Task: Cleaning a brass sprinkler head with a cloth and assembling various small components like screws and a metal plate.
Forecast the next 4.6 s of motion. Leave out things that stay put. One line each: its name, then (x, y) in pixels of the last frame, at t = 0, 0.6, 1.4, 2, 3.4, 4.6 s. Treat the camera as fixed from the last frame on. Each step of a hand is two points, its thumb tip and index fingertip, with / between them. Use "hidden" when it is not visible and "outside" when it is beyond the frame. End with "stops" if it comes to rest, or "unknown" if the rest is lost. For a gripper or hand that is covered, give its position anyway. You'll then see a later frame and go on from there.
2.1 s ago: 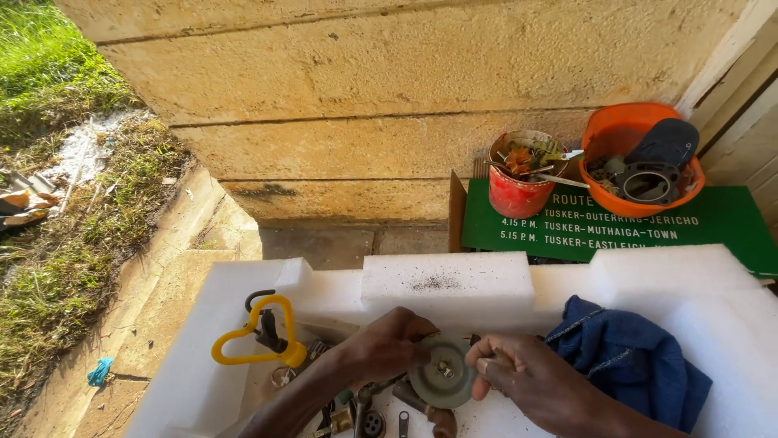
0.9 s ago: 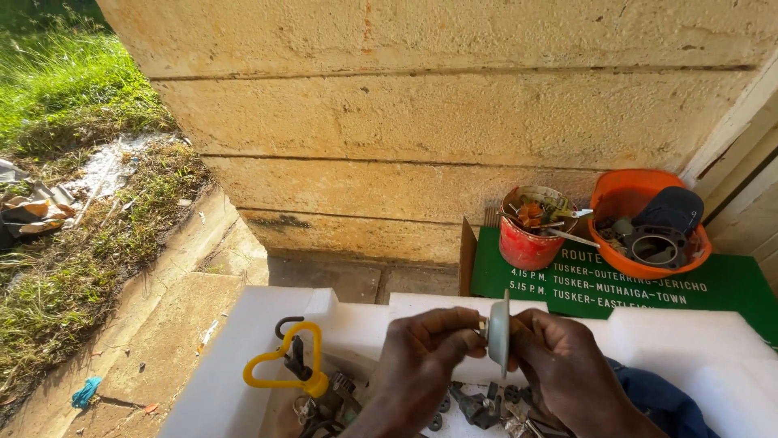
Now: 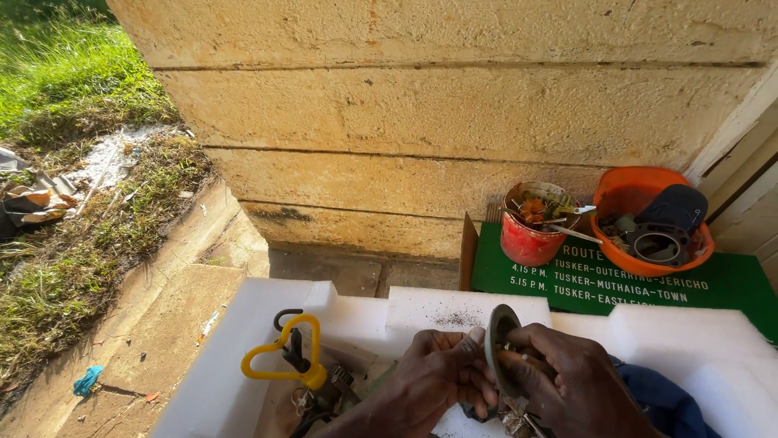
round grey metal plate: (501, 349) (501, 358) (504, 358) (496, 350) (499, 358) (460, 327)
small silver nut: hidden hidden hidden (503, 344) (501, 358) (472, 339)
left hand: (488, 334)/(498, 373) (487, 340)/(499, 372) (490, 346)/(496, 376) (489, 348)/(501, 367) (494, 361)/(508, 375) (444, 318)/(475, 329)
right hand: (505, 359)/(500, 352) (511, 363)/(502, 353) (511, 363)/(502, 343) (515, 365)/(499, 329) (508, 376)/(489, 342) (531, 352)/(522, 353)

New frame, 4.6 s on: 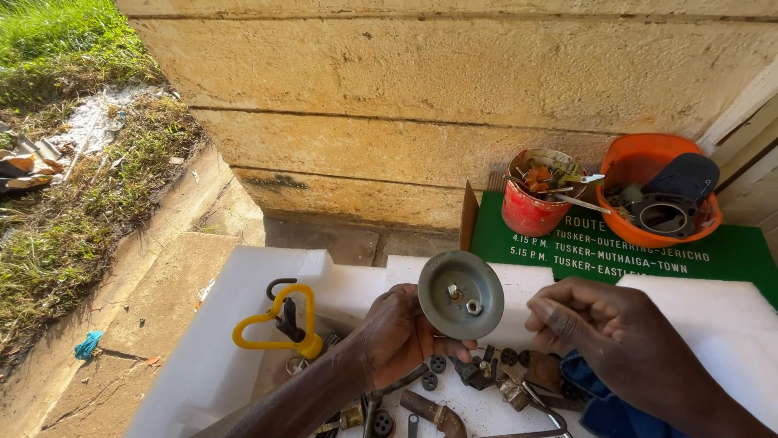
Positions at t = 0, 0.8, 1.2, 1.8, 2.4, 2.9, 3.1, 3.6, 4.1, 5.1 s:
round grey metal plate: (461, 294) (489, 325) (458, 314) (454, 314) (460, 316) (466, 316) (468, 316) (479, 320) (486, 326) (419, 262)
small silver nut: (473, 307) (503, 335) (454, 329) (449, 329) (457, 331) (464, 332) (467, 331) (479, 335) hidden hidden
short silver bolt: hidden hidden hidden (500, 372) (533, 349) (535, 345) (536, 344) (538, 340) (522, 342) (495, 406)
left hand: (445, 286)/(477, 297) (477, 298)/(502, 322) (454, 290)/(469, 314) (451, 290)/(458, 310) (458, 291)/(472, 314) (463, 291)/(477, 316) (464, 295)/(482, 318) (469, 292)/(494, 323) (479, 304)/(495, 329) (409, 244)/(434, 264)
right hand: (534, 320)/(523, 321) (511, 320)/(504, 296) (489, 353)/(480, 357) (497, 347)/(497, 367) (516, 317)/(516, 336) (530, 304)/(517, 297) (523, 322)/(507, 310) (494, 341)/(501, 347) (500, 351)/(500, 339) (461, 415)/(459, 432)

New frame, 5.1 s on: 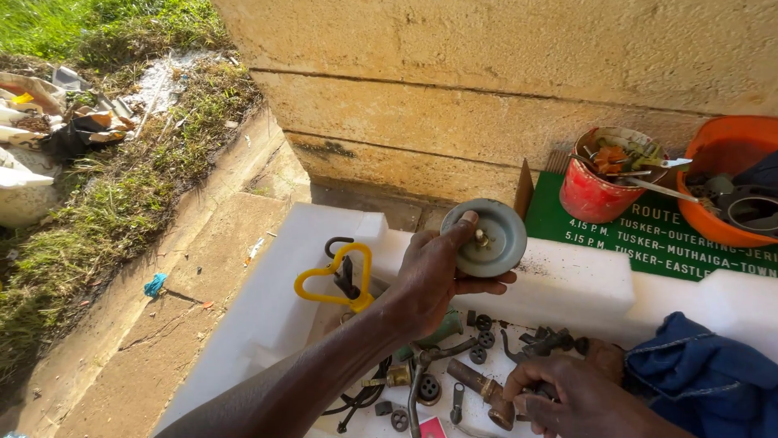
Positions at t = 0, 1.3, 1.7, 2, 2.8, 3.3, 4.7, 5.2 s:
round grey metal plate: (484, 237) (500, 260) (506, 265) (503, 262) (506, 265) (499, 264) (502, 266) (519, 299)
short silver bolt: (547, 392) (509, 405) hidden hidden hidden hidden hidden hidden
sprayer head with yellow heart-shaped guard: (339, 279) (339, 279) (339, 279) (339, 279) (339, 279) (339, 279) (366, 265) (374, 264)
dark metal valve with lever: (537, 346) (537, 346) (537, 346) (537, 346) (537, 346) (537, 346) (537, 346) (546, 371)
left hand: (477, 218)/(499, 241) (499, 233)/(510, 266) (503, 237)/(514, 270) (500, 236)/(514, 267) (505, 239)/(515, 270) (497, 238)/(509, 267) (505, 239)/(508, 264) (528, 267)/(510, 285)
right hand: (510, 395)/(506, 411) (452, 379)/(459, 426) (508, 387)/(482, 391) (509, 376)/(486, 393) outside/(382, 437) outside outside/(374, 394) (535, 368)/(545, 365)

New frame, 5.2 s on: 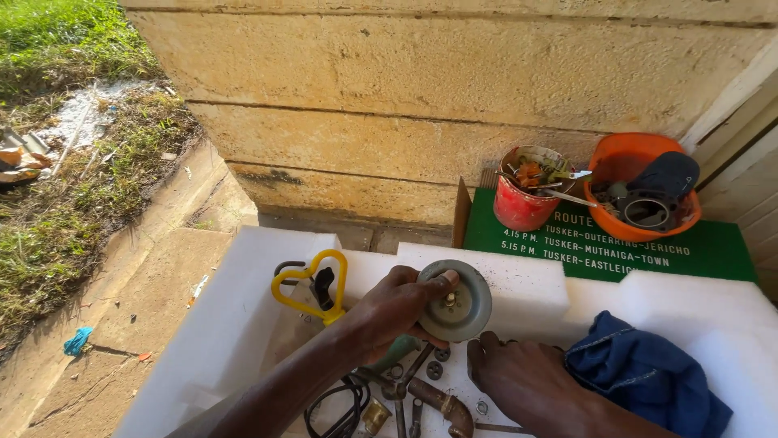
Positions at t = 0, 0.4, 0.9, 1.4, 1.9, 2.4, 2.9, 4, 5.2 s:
round grey metal plate: (453, 301) (450, 304) (455, 301) (468, 288) (449, 288) (428, 271) (441, 268) (450, 277) (446, 270)
dark metal valve with lever: (486, 364) (493, 380) (465, 401) stops
left hand: (457, 270)/(446, 290) (456, 275)/(450, 297) (460, 271)/(468, 301) (473, 261)/(479, 289) (452, 261)/(461, 287) (431, 243)/(437, 269) (443, 238)/(427, 267) (451, 250)/(459, 276) (449, 240)/(453, 267)
right hand: (479, 366)/(488, 362) (500, 376)/(499, 371) (492, 359)/(491, 362) (489, 361)/(479, 350) (462, 367)/(475, 375) (590, 180)/(578, 184) (654, 160)/(669, 171) (470, 355)/(448, 338) (591, 200)/(615, 209)

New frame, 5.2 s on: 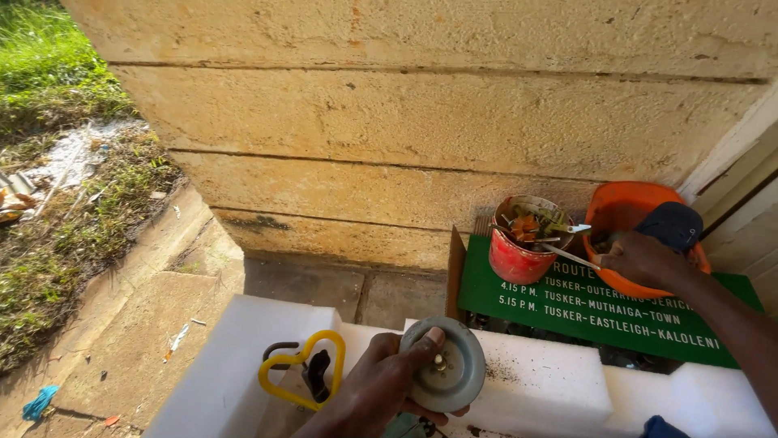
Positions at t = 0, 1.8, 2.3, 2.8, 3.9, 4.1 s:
round grey metal plate: (442, 364) (486, 361) (464, 376) (483, 416) outside outside
left hand: (445, 327)/(450, 358) (488, 332)/(494, 356) (466, 346)/(477, 371) (493, 386)/(494, 424) (511, 405)/outside (499, 389)/outside
right hand: (594, 257)/(621, 268) outside outside outside outside outside/(515, 433)

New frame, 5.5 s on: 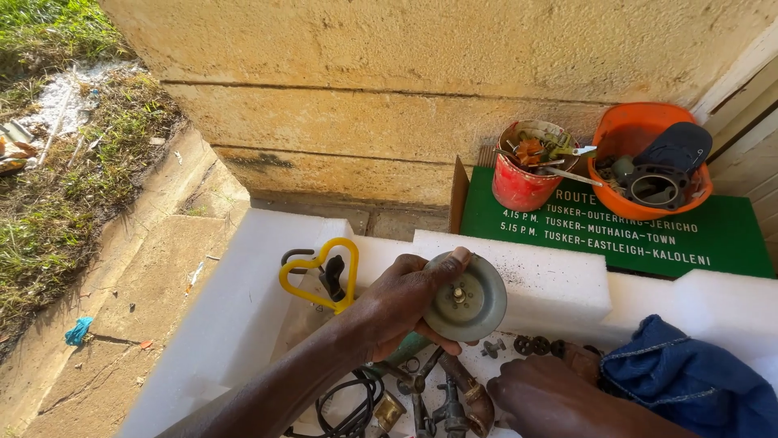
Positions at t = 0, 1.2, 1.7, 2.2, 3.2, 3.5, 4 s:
round grey metal plate: (463, 296) (484, 356) (487, 339) (505, 310) (515, 306) (515, 316) (524, 317)
small silver nut: hidden hidden (491, 331) (508, 308) (525, 302) (519, 311) hidden
left hand: (465, 249)/(480, 289) (500, 288)/(504, 346) (490, 279)/(495, 355) (468, 258)/(510, 318) (494, 305)/(512, 294) (493, 300)/(505, 295) (504, 316)/(506, 348)
right hand: (495, 409)/(521, 410) (488, 358)/(490, 349) (488, 342)/(502, 342) (504, 322)/(498, 295) (518, 314)/(506, 300) (516, 322)/(502, 304) (524, 300)/(510, 293)

